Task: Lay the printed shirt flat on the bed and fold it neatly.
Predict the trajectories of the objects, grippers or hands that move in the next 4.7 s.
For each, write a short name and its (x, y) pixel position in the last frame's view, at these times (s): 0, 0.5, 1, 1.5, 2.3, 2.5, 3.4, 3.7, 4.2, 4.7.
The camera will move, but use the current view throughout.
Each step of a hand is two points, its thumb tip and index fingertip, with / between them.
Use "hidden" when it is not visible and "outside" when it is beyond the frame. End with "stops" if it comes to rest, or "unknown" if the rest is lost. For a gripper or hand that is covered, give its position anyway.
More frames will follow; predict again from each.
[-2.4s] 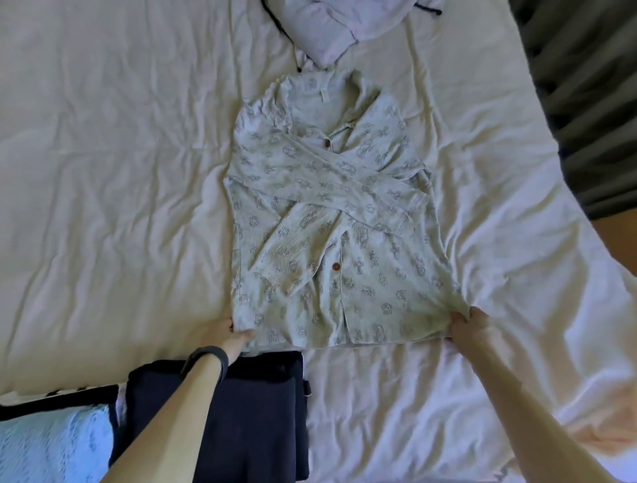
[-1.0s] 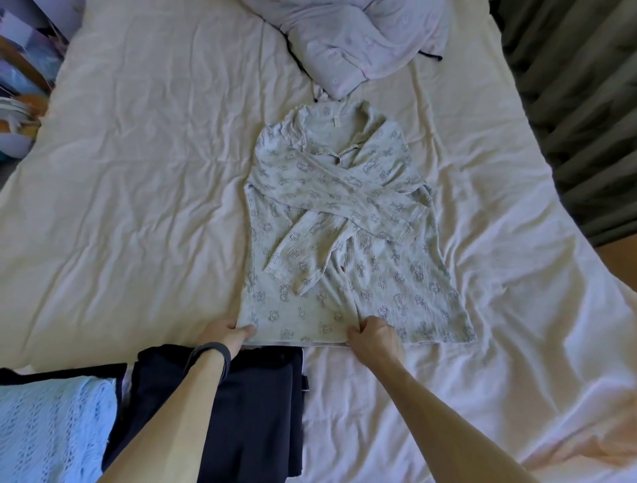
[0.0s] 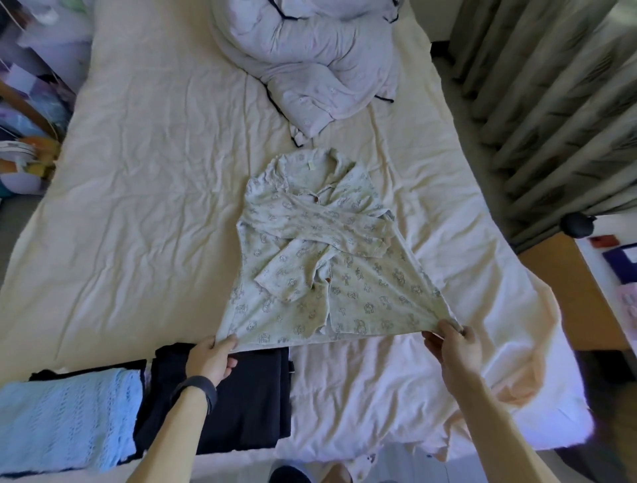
pale green printed shirt: (323, 254) (329, 299) (317, 251) (322, 250) (324, 252) (323, 252) (321, 242) stops
left hand: (235, 337)/(235, 344) (217, 384)/(218, 390) (234, 273)/(239, 274) (264, 212)/(254, 208) (270, 203)/(268, 198) (262, 197)/(263, 200) (258, 236)/(242, 235) (257, 245)/(246, 243) (253, 233)/(250, 234) (259, 230)/(260, 237)
right hand: (441, 324)/(442, 325) (462, 386)/(459, 385) (418, 267)/(416, 268) (370, 196)/(376, 193) (364, 194)/(369, 192) (372, 187)/(376, 193) (382, 226)/(403, 222) (390, 226)/(397, 225) (385, 215)/(391, 214) (382, 222)/(383, 218)

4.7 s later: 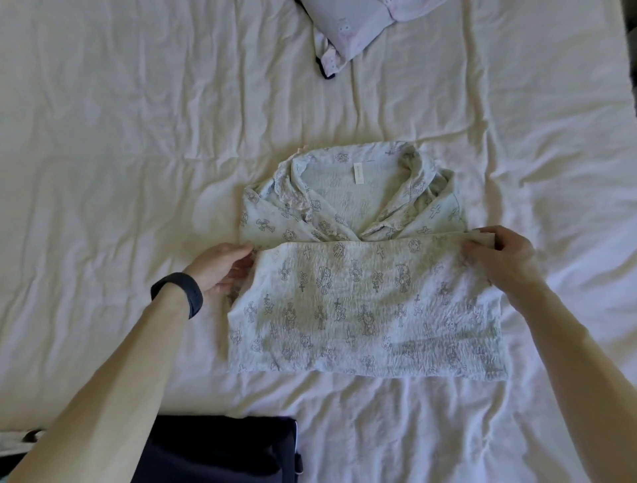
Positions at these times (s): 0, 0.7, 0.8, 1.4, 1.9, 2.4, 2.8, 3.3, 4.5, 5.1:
pale green printed shirt: (363, 269) (359, 254) (360, 246) (360, 241) (362, 232) (356, 235) (356, 235) (358, 234) (356, 233) (350, 226)
left hand: (256, 244)/(257, 254) (206, 196)/(220, 187) (202, 177)/(217, 173) (245, 166)/(241, 164) (289, 191)/(264, 163) (308, 222)/(297, 188) (307, 163)/(304, 145) (286, 145)/(282, 147) (475, 318)/(473, 267) (444, 265)/(438, 251)
right hand: (464, 244)/(467, 238) (487, 190)/(490, 183) (486, 165)/(486, 157) (469, 155)/(476, 155) (415, 201)/(443, 171) (408, 204)/(431, 172) (406, 153)/(418, 129) (420, 138)/(421, 132) (526, 242)/(533, 212) (511, 189)/(503, 220)

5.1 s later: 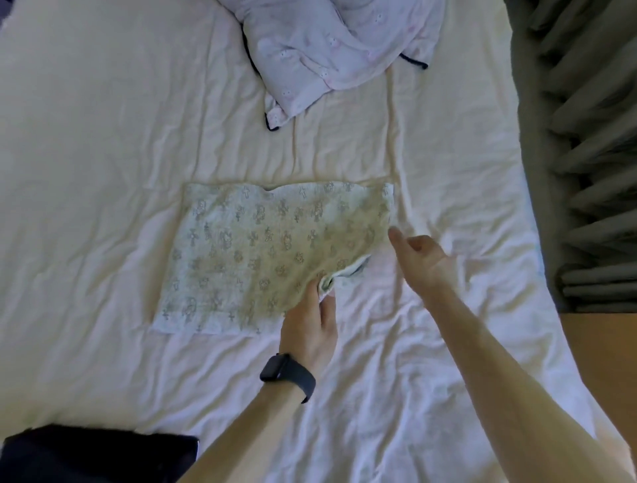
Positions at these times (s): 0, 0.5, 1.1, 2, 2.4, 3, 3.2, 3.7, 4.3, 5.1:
pale green printed shirt: (271, 254) (247, 247) (215, 260) (299, 405) (300, 405) outside outside outside outside outside
left hand: (327, 290)/(328, 278) (257, 282)/(262, 281) (148, 321)/(151, 326) outside (289, 333)/(277, 300) (106, 469)/(138, 415) outside outside/(3, 461) outside outside/(98, 478)
right hand: (391, 227)/(397, 255) (337, 206)/(337, 194) (169, 233)/(195, 227) (384, 443)/(394, 449) (345, 453)/(372, 462) outside outside outside/(180, 482) outside outside

